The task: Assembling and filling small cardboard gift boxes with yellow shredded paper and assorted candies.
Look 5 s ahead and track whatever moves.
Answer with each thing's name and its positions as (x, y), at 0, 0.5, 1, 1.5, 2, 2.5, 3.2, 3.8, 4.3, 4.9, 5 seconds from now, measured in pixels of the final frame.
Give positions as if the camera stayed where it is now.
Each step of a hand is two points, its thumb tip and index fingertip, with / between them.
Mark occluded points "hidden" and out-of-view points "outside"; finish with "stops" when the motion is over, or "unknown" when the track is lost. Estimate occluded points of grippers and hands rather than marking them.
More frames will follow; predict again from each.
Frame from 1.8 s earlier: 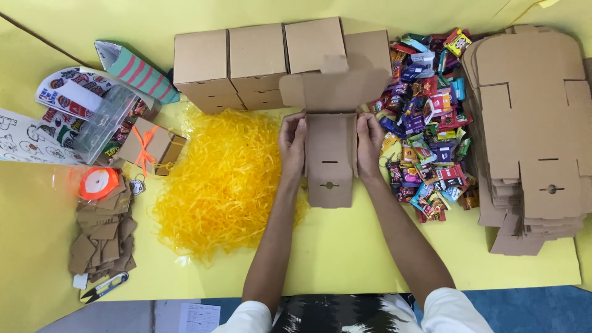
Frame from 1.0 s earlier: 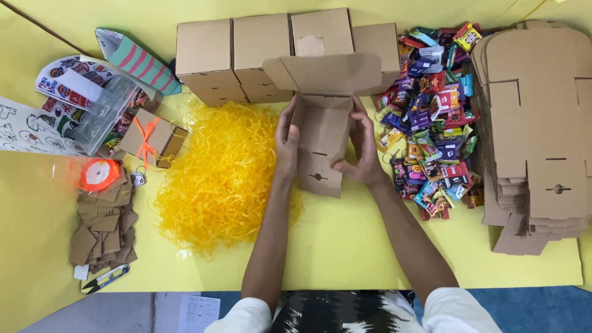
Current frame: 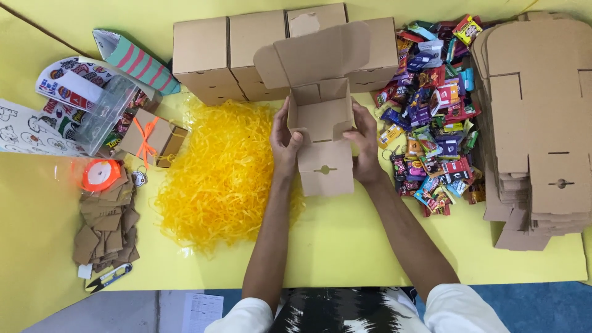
small brown cardboard box: (321, 111) (331, 108) (331, 105) (340, 106) (337, 106) (334, 108) (334, 119) (331, 134) (326, 109) stops
left hand: (298, 136)/(287, 102) (314, 140)/(299, 106) (328, 143)/(303, 110) (331, 133)/(308, 109) (331, 139)/(317, 106) (332, 141)/(303, 104) (306, 142)/(311, 115) (306, 125)/(308, 106) (307, 121)/(304, 102) (307, 115)/(299, 101) (301, 111)/(302, 102)
right hand: (332, 146)/(345, 134) (341, 142)/(363, 128) (349, 139)/(349, 117) (351, 139)/(376, 96) (353, 143)/(373, 100) (352, 140)/(368, 108) (366, 127)/(358, 112) (353, 113)/(351, 104) (350, 117)/(353, 100) (355, 117)/(361, 97) (358, 122)/(356, 107)

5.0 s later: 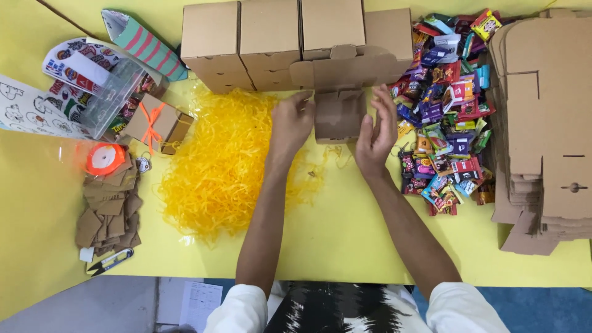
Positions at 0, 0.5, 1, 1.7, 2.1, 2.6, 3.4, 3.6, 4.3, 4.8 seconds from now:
yellow shredded paper strands: hidden hidden hidden (274, 134) (304, 107) (316, 95) (311, 123) (305, 124) (311, 112) (325, 108)
left hand: (312, 102)/(312, 92) (282, 73)/(284, 70) (263, 70)/(263, 67) (272, 73)/(277, 75) (306, 114)/(308, 96) (292, 88)/(297, 90) (262, 100)/(267, 90) (303, 126)/(309, 128) (295, 99)/(298, 114) (305, 122)/(306, 126)
right hand: (370, 114)/(369, 98) (347, 133)/(340, 135) (313, 163)/(312, 166) (282, 137)/(273, 135) (304, 101)/(299, 105) (327, 101)/(325, 104) (308, 120)/(305, 121) (300, 129)/(298, 133) (323, 117)/(318, 115) (341, 102)/(335, 103)

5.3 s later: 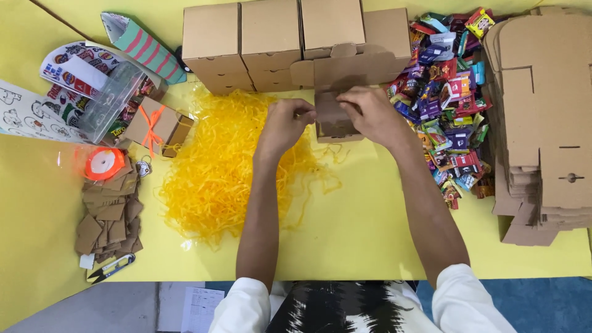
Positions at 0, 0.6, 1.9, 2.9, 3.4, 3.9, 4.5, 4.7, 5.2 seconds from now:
yellow shredded paper strands: (327, 107) (338, 111) (343, 109) (334, 113) stops
left hand: (313, 116)/(317, 112) (333, 113)/(334, 107) (321, 122)/(323, 127) (325, 118)/(330, 123) (317, 119)/(320, 126) (327, 120)/(330, 125) (331, 117)/(333, 123) (326, 116)/(330, 122) (325, 119)/(328, 125)
right hand: (344, 103)/(333, 101) (349, 97)/(340, 94) (356, 105)/(349, 101) (338, 114)/(328, 109) (350, 100)/(342, 98) (337, 115)/(328, 112) (335, 114)/(326, 110) (339, 115)/(331, 110) (339, 112)/(328, 105)

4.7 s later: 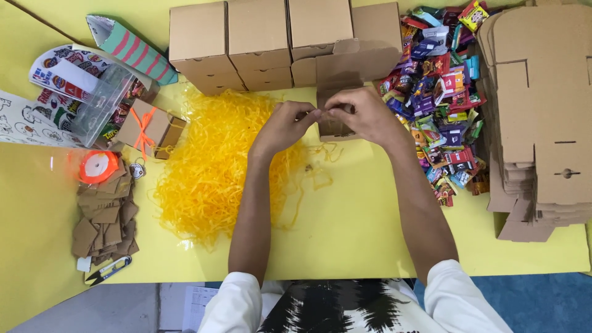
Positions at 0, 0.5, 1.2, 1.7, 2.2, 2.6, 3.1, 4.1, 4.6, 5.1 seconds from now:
yellow shredded paper strands: (324, 113) (322, 114) (337, 118) (338, 125) stops
yellow shredded paper strands: hidden hidden hidden hidden (284, 127) (279, 119) (310, 97) (326, 108) (326, 105) (323, 110)
left hand: (317, 116)/(321, 122) (316, 118)/(319, 124) (295, 101)/(297, 109) (242, 72)/(245, 79) (243, 72)/(248, 82) (259, 78)/(268, 83) (306, 105)/(311, 109) (312, 110)/(316, 110) (315, 112)/(317, 117) (321, 113)/(325, 116)
right hand: (329, 114)/(321, 110) (328, 111)/(317, 105) (348, 112)/(344, 111) (288, 129)/(287, 120) (280, 124)/(283, 124) (279, 118)/(276, 109) (320, 85)/(317, 81) (344, 96)/(333, 90) (338, 102)/(330, 99) (329, 111)/(318, 100)

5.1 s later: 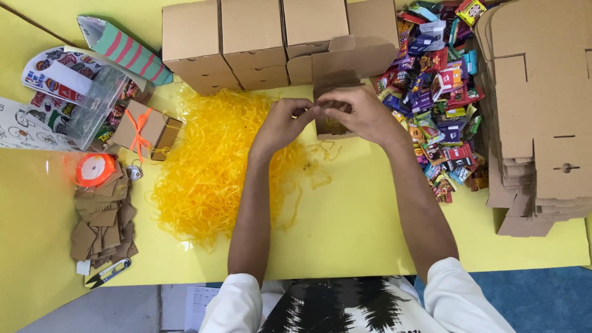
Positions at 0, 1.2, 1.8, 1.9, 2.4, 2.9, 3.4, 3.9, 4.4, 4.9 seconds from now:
left hand: (318, 111)/(322, 115) (317, 115)/(321, 119) (311, 115)/(314, 121) (315, 115)/(319, 120) (312, 110)/(314, 117) (317, 113)/(319, 119) (306, 115)/(308, 120) (317, 111)/(321, 116) (307, 115)/(310, 119) (317, 109)/(321, 114)
right hand: (325, 110)/(314, 99) (319, 118)/(313, 110) (336, 93)/(326, 92) (331, 101)/(319, 99) (329, 107)/(323, 103) (323, 109)/(314, 102) (334, 105)/(328, 104) (323, 111)/(314, 104) (338, 93)/(327, 89) (329, 104)/(324, 100)

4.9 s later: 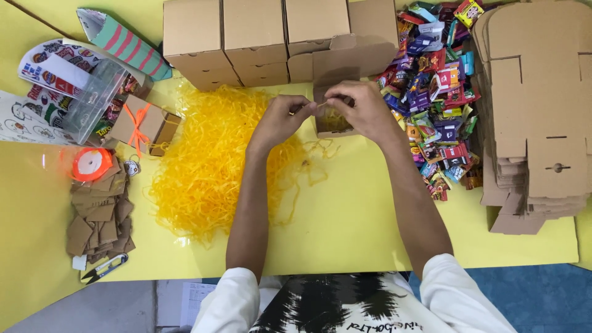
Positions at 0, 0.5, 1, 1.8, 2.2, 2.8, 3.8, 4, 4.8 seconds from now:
left hand: (317, 106)/(321, 111) (319, 109)/(322, 113) (325, 106)/(328, 111) (329, 114)/(335, 115) (315, 113)/(321, 118) (319, 116)/(324, 123) (321, 118)/(325, 128) (318, 117)/(321, 127) (317, 121)/(320, 130)
right hand: (328, 101)/(323, 97) (332, 99)/(324, 93) (336, 106)/(331, 100) (335, 121)/(327, 105) (339, 104)/(339, 81) (342, 116)/(333, 95) (330, 127)/(322, 109) (338, 119)/(333, 99) (329, 130)/(326, 101)

